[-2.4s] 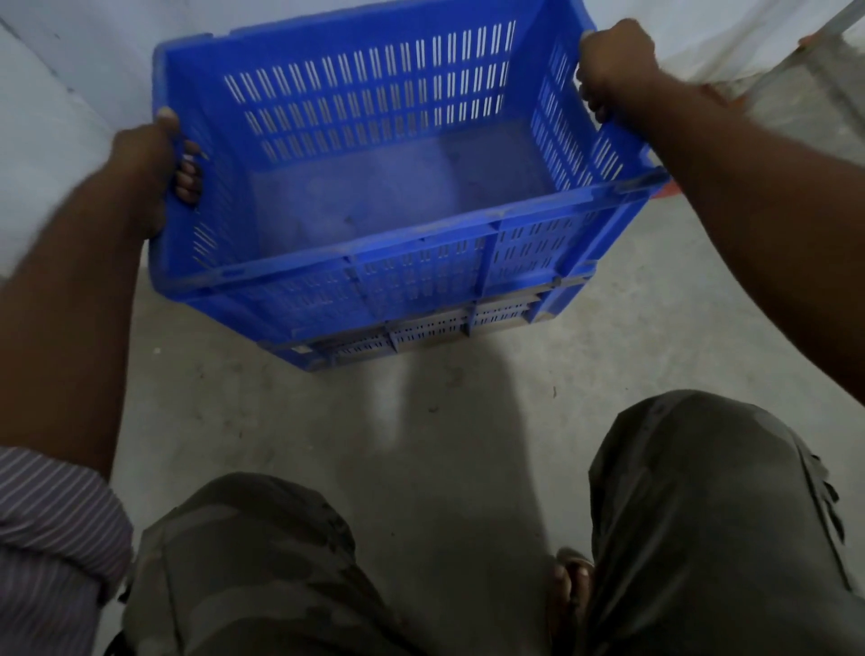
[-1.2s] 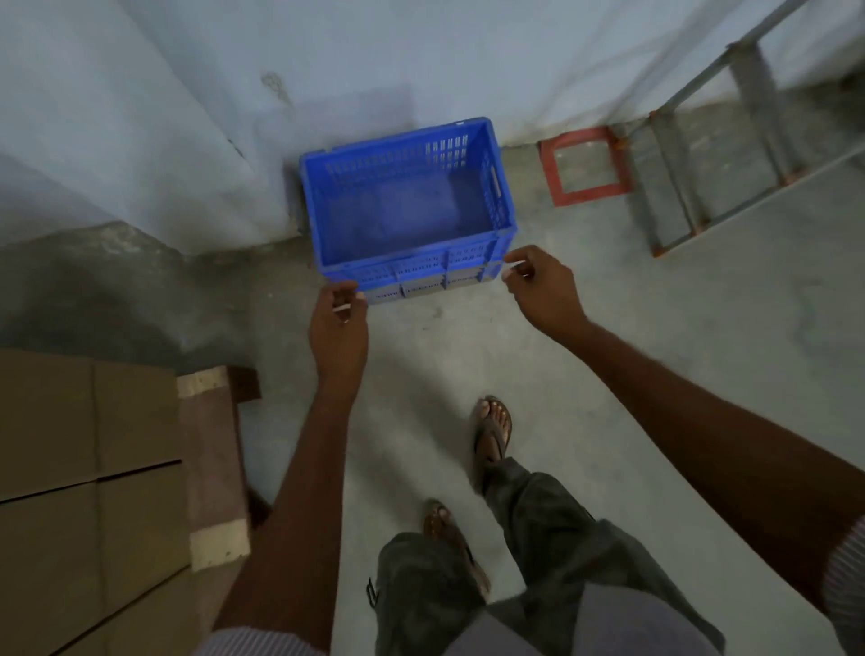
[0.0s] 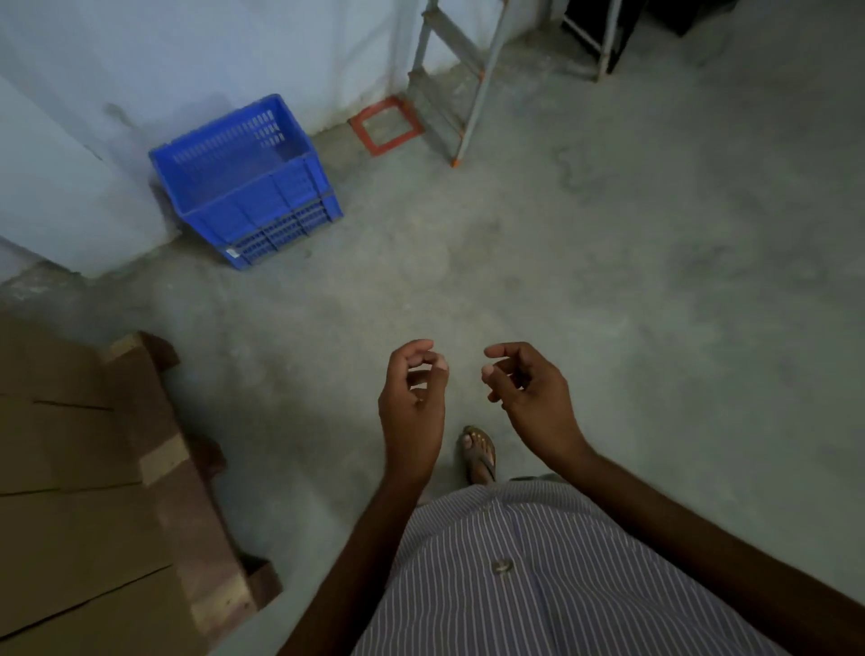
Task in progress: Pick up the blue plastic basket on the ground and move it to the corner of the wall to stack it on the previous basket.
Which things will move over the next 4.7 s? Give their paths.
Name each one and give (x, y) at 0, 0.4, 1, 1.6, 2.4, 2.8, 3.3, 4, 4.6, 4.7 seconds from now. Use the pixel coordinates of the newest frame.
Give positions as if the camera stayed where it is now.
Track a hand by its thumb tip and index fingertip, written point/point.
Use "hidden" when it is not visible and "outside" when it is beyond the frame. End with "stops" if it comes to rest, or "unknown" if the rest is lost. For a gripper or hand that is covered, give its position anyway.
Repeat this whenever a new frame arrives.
left hand: (440, 360)/(434, 345) (611, 545)/(611, 526) outside outside unknown
right hand: (491, 368)/(489, 357) (653, 585)/(658, 571) outside outside unknown

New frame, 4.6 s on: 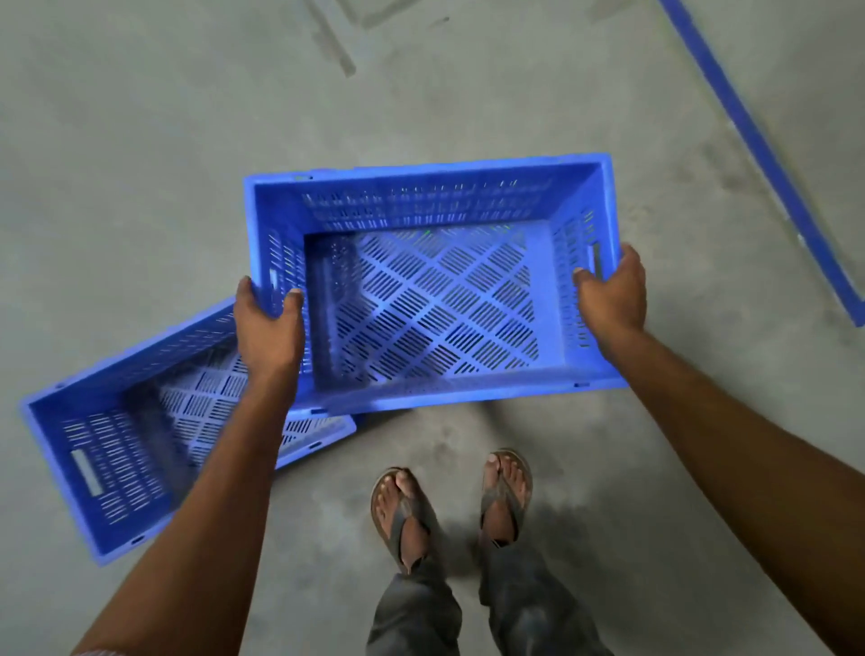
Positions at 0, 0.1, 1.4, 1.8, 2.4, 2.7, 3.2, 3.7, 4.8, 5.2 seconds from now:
blue plastic basket with lattice base: (435, 287) (434, 284) (509, 305) (862, 605) hidden hidden hidden hidden hidden hidden
left hand: (292, 292)/(247, 285) (289, 283)/(255, 280) (7, 122)/(119, 267) unknown
right hand: (577, 273)/(615, 254) (585, 261)/(611, 253) outside unknown

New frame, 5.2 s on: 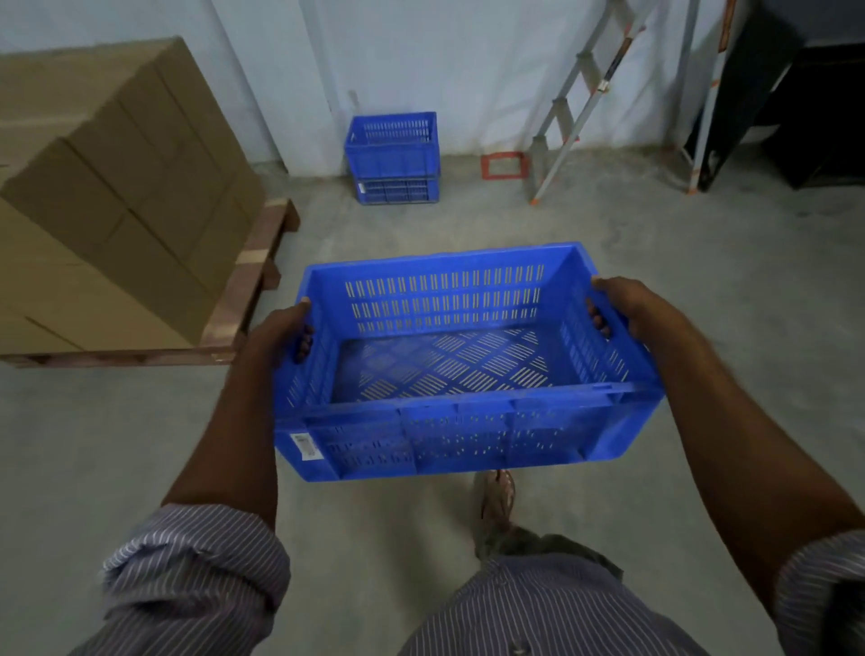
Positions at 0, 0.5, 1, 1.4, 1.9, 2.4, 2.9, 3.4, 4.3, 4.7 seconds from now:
blue plastic basket with lattice base: (457, 363) (420, 208) (380, 121) (383, 90) (373, 75) (376, 68) (380, 84) (385, 108) stops
left hand: (309, 299)/(311, 332) (311, 162)/(311, 182) (299, 79)/(299, 100) (315, 57)/(317, 85) (317, 44)/(315, 54) (327, 52)/(328, 64) (336, 65)/(331, 75) (343, 88)/(343, 95) (358, 96)/(355, 96) (359, 111)/(358, 107)
right hand: (592, 280)/(590, 307) (506, 136)/(504, 152) (455, 72)/(451, 92) (446, 47)/(452, 68) (428, 41)/(425, 48) (423, 38)/(422, 49) (420, 61)/(427, 72) (424, 81)/(422, 87) (408, 92)/(412, 93) (400, 103)/(403, 104)

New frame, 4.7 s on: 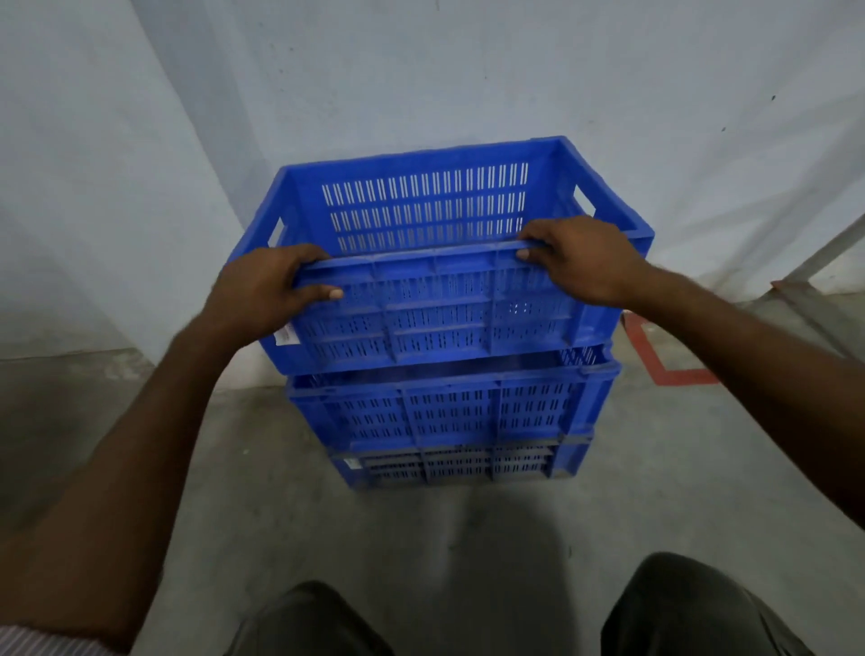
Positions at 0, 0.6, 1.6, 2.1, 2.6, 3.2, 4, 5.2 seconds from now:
blue plastic basket with lattice base: (439, 260) (443, 276) (434, 243) (442, 242) (442, 242) (442, 242) hidden hidden
left hand: (341, 290)/(333, 269) (326, 288)/(323, 292) (267, 263)/(258, 212) (240, 287)/(216, 260) unknown
right hand: (523, 247)/(526, 250) (533, 267)/(542, 274) (592, 261)/(590, 264) (623, 260)/(629, 251) unknown

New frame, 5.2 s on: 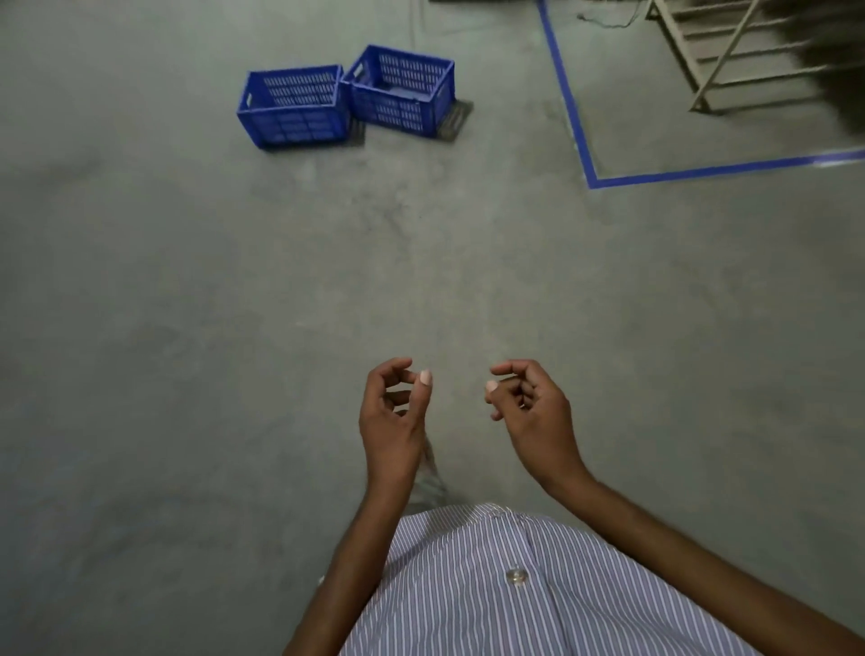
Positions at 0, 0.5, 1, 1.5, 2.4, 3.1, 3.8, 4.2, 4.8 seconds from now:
blue plastic basket with green stains: (400, 91) (400, 91) (400, 91) (400, 91) (400, 91) (399, 89) (398, 18) outside outside
left hand: (417, 365)/(404, 355) (331, 122)/(321, 106) (312, 1)/outside outside (356, 36)/(357, 30) (360, 57)/(360, 69) outside outside outside
right hand: (485, 377)/(487, 367) (395, 137)/(397, 131) (376, 1)/outside outside (409, 46)/(422, 45) (444, 80)/(441, 86) outside/(446, 5) outside outside

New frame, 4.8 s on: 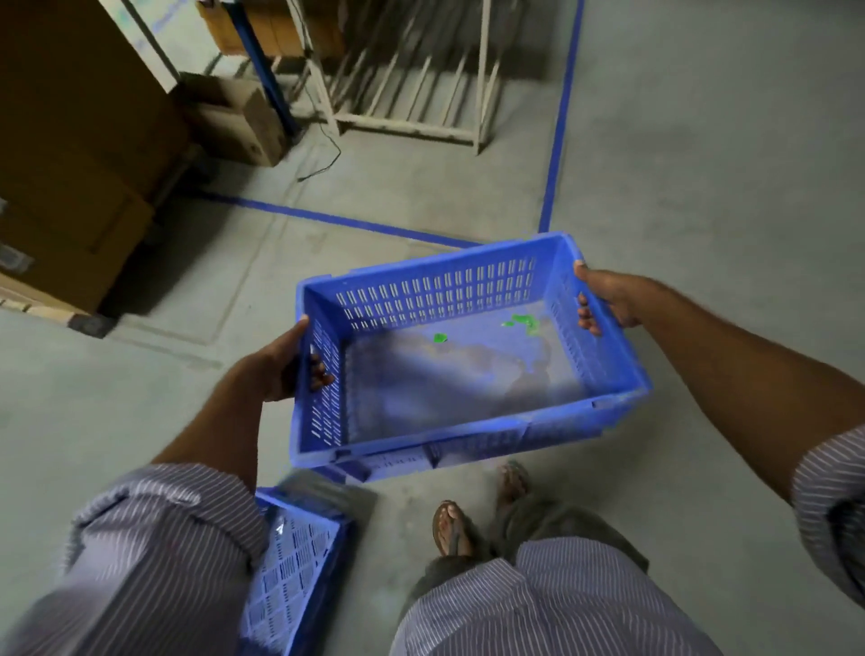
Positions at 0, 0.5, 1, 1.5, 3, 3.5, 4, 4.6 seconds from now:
blue plastic basket with green stains: (457, 358) (698, 418) outside outside outside outside outside outside
left hand: (316, 315)/(320, 360) (586, 281)/(570, 326) outside outside outside outside outside outside
right hand: (583, 265)/(591, 306) outside outside outside unknown

